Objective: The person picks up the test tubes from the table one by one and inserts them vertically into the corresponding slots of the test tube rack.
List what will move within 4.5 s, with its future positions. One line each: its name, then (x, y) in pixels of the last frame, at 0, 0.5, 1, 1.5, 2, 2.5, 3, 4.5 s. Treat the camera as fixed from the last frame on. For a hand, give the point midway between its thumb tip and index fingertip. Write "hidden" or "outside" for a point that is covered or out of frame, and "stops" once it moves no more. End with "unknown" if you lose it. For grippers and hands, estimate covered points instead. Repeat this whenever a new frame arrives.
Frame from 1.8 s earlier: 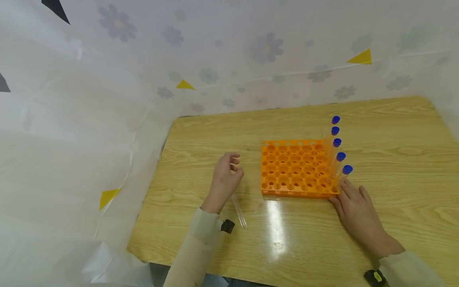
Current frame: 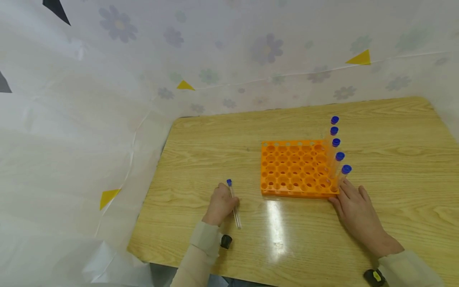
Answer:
clear test tube with blue cap: (235, 206) (238, 202) (241, 194) (250, 185) (264, 177) (280, 169) (302, 167) (320, 176)
left hand: (234, 197) (238, 193) (241, 183) (253, 172) (268, 163) (285, 157) (307, 156) (326, 174)

